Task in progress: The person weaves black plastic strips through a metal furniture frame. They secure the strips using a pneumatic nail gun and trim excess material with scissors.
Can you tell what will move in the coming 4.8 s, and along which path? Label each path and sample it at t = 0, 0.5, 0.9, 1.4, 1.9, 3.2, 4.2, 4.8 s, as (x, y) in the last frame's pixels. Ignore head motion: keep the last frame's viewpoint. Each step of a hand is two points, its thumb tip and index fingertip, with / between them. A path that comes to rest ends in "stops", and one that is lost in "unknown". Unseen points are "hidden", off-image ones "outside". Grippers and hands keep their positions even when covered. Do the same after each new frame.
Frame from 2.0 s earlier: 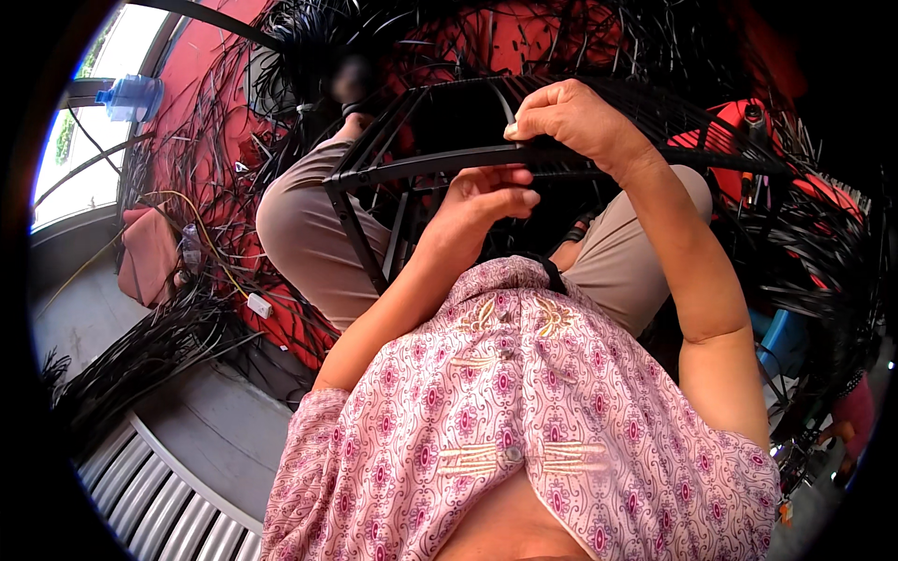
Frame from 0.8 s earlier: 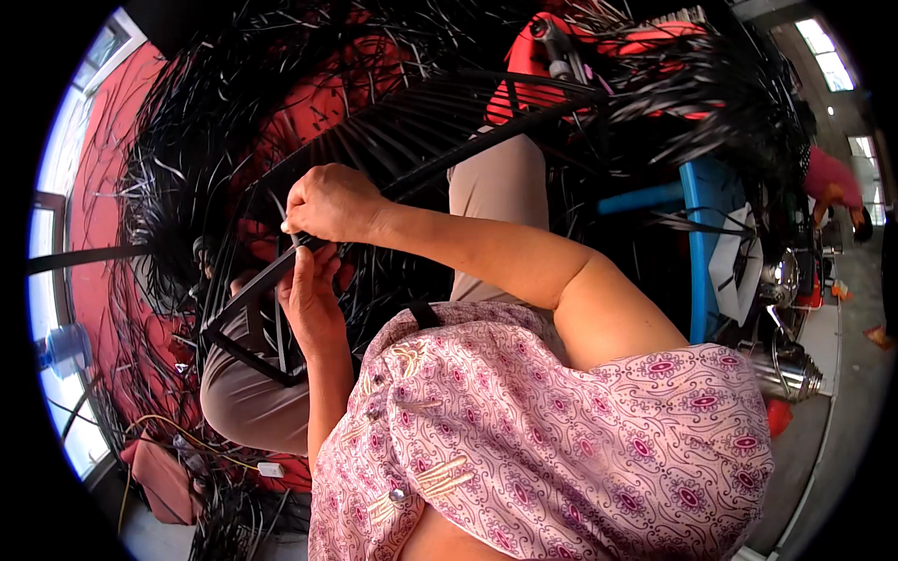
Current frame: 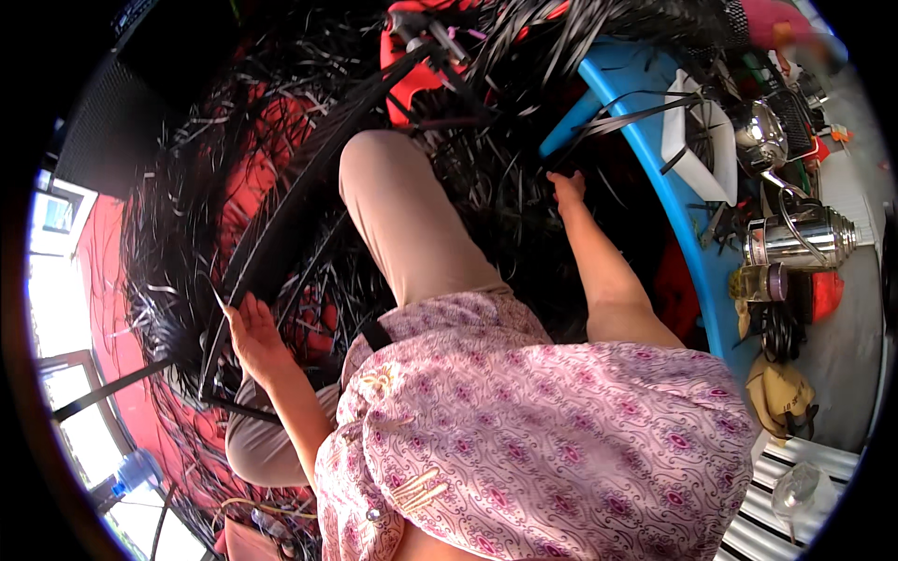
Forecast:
black metal furniture frame: (309, 196) (309, 192) (296, 202) (276, 240) (245, 277) (223, 311) (232, 287) (243, 255)
long black plastic strip: hidden (526, 163) (493, 53) hidden hidden (208, 291) (219, 314) (224, 322)
left hand: (230, 310)/(239, 298) (226, 310)/(234, 296) (228, 310)/(234, 296) (237, 304)/(243, 295) (240, 302)/(248, 298) (249, 314)/(233, 308) (253, 318)/(230, 313) (256, 323)/(240, 321)
right hand: (551, 172)/(576, 168) (522, 165)/(519, 169) (421, 65)/(402, 74) (123, 118)/(120, 125) (81, 332)/(85, 329) (194, 296)/(208, 299) (221, 306)/(226, 302) (235, 312)/(240, 303)

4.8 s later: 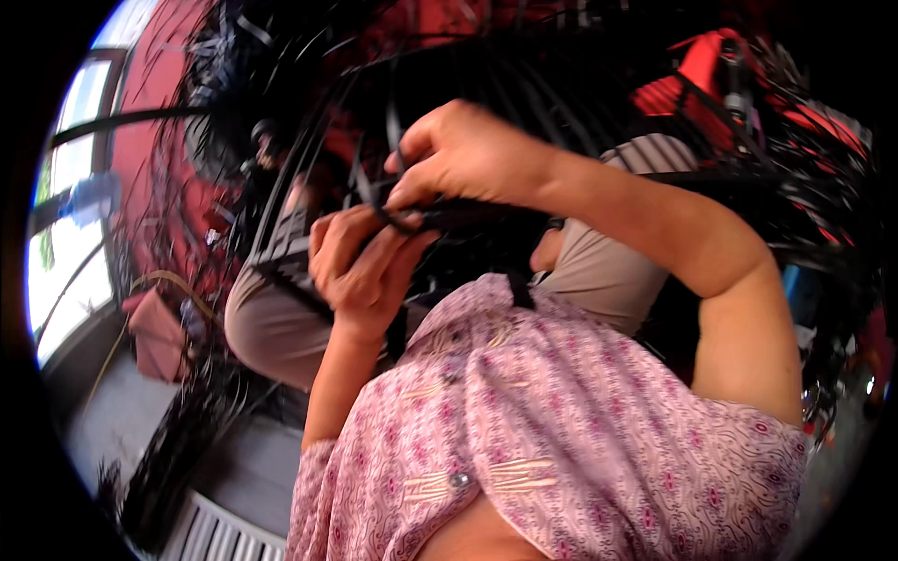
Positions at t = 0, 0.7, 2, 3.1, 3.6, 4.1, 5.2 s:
black metal furniture frame: (484, 140) (584, 126) (472, 168) (371, 178) (366, 179) (363, 177) (366, 170)
long black plastic strip: (370, 194) (360, 190) (383, 182) (389, 184) (387, 188) (386, 185) (388, 156)
gray pneumatic nail gun: (735, 84) (739, 83) (819, 119) (545, 94) (544, 97) (542, 99) (562, 81)
left hand: (426, 237)/(410, 225) (416, 230)/(404, 221) (434, 225)/(417, 213) (437, 237)/(423, 218) (436, 234)/(423, 219) (431, 233)/(421, 217) (431, 217)/(388, 186)
right hand: (402, 195)/(409, 179) (743, 75)/(749, 72) (853, 153)/(833, 121) (565, 50)/(536, 11) (559, 48)/(529, 5) (561, 46)/outside (616, 76)/(578, 1)

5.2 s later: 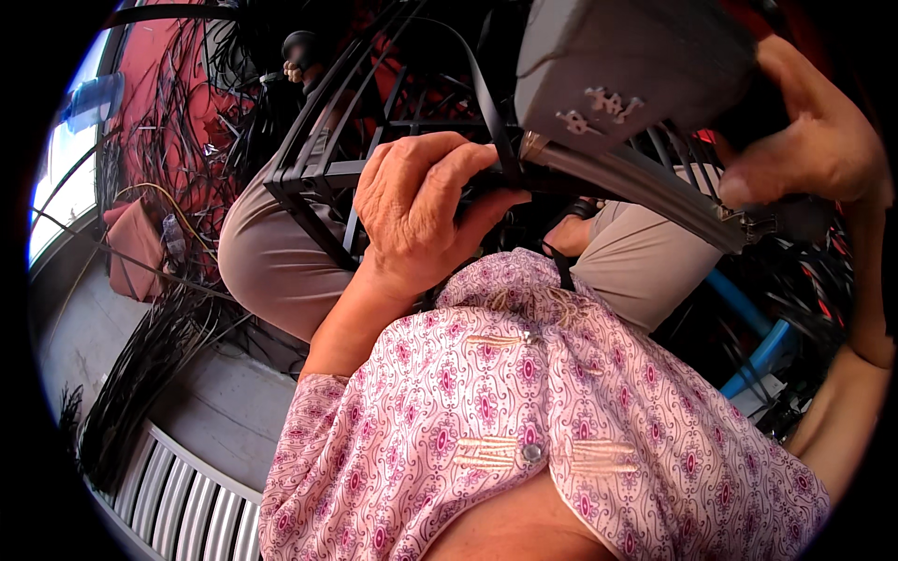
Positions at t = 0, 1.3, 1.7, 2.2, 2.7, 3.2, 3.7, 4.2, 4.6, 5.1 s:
black metal furniture frame: (456, 119) (587, 129) (579, 132) (592, 92) (605, 109) (575, 128) (569, 125) (514, 111) (495, 91) (531, 51)
long black plastic strip: (488, 112) (516, 90) (521, 69) (616, 233) (529, 31) (514, 78) (532, 86) (505, 17) outside outside
gray pneumatic nail gun: (681, 105) (784, 147) stops
left hand: (511, 191)/(488, 148) (505, 176)/(492, 150) (517, 127)/(489, 124) (550, 41)/(514, 43) (545, 79)/(508, 81) (534, 121)/(510, 124) (525, 74)/(558, 38) outside outside outside
right hand: (756, 145)/(728, 47) (850, 209)/(847, 199) (521, 231)/(529, 152) (668, 339)/(655, 334) (705, 300)/(704, 292) (531, 173)/(524, 161) (534, 154)/(523, 135) (472, 141)/(453, 114) (460, 98)/(446, 85) unknown

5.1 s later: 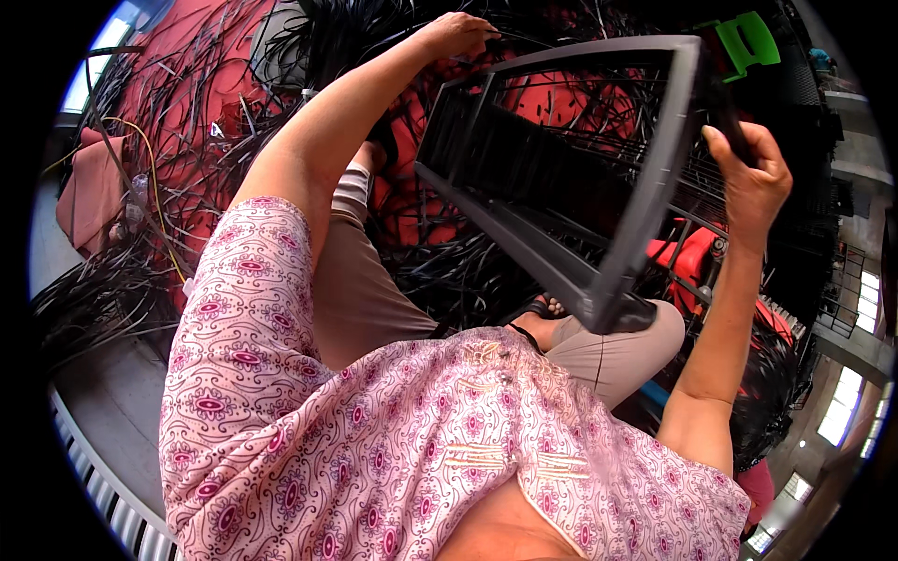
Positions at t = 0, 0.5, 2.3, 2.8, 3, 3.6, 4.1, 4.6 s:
black metal furniture frame: (575, 182) (616, 205) (621, 204) (616, 142) (575, 138) (552, 142) stops
long black plastic strip: (498, 49) hidden hidden (503, 181) (484, 203) (475, 202) (505, 148) (507, 135)
left hand: (485, 41)/(498, 35) (493, 54)/(505, 58) (494, 124)/(497, 127) (498, 168)/(502, 174) (485, 184)/(488, 194) (481, 194)/(474, 203) (510, 139)/(502, 155) (523, 121)/(517, 136)
right hand: (712, 130)/(726, 129) (807, 171)/(819, 184) (800, 147)/(806, 145) (745, 58)/(750, 62) (658, 11)/(670, 9) (514, 72)/(515, 42) (499, 168)/(499, 139) (490, 147)/(493, 138)

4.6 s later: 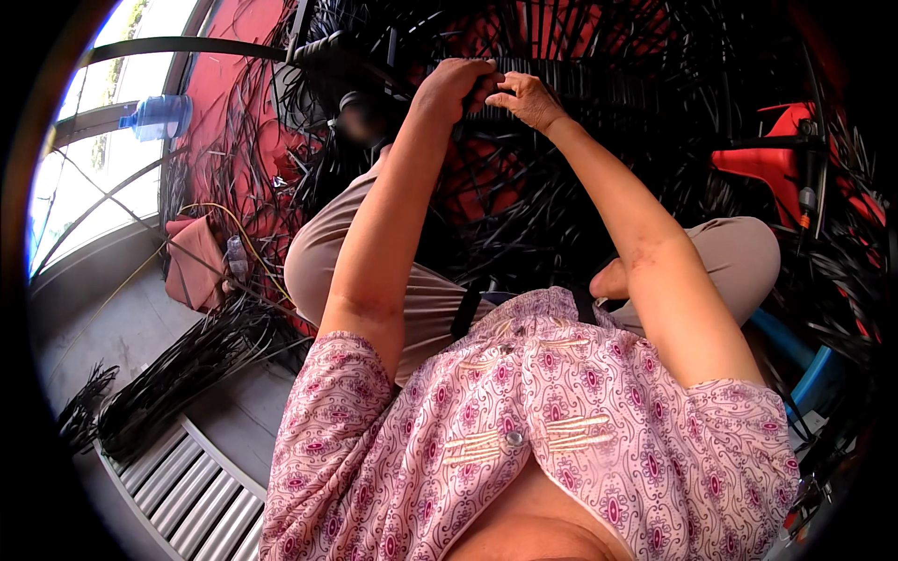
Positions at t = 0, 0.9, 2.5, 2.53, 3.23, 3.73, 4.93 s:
long black plastic strip: (495, 81) (470, 94) (506, 75) (506, 76) (502, 84) (492, 125) (501, 109)
left hand: (493, 61)/(497, 78) (492, 79)/(480, 88) (491, 78)/(484, 83) (491, 77)/(483, 80) (503, 101)/(492, 99) (509, 97)/(499, 101) (496, 99)/(488, 97)
right hand: (491, 99)/(494, 89) (470, 107)/(465, 128) (489, 49)/(492, 62) (489, 55)/(493, 66) (502, 67)/(506, 64) (483, 131)/(485, 135) (502, 118)/(499, 103)

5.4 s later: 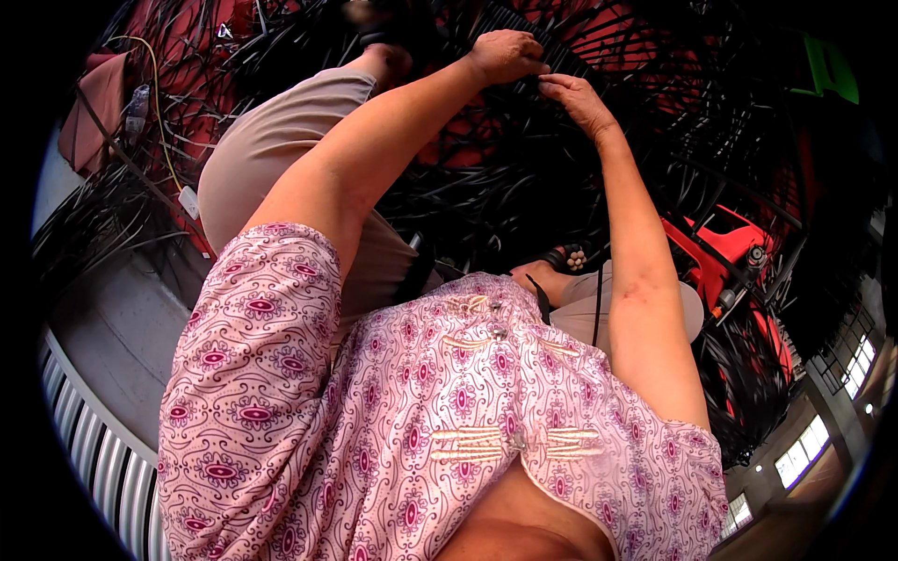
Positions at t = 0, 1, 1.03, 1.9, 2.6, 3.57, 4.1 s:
long black plastic strip: (542, 76) (543, 87) (542, 86) (536, 83) (524, 90) (540, 76) (520, 73)
left hand: (546, 69)/(530, 61) (535, 77)/(543, 75) (536, 78)/(542, 77) (526, 77)/(520, 74) (525, 92)/(521, 91) (547, 61)/(541, 77) (493, 38)/(517, 62)
right hand: (538, 89)/(535, 79) (526, 89)/(549, 86) (525, 89)/(548, 86) (532, 85)/(544, 75) (530, 85)/(536, 71) (528, 81)/(541, 71) (532, 72)/(537, 73)

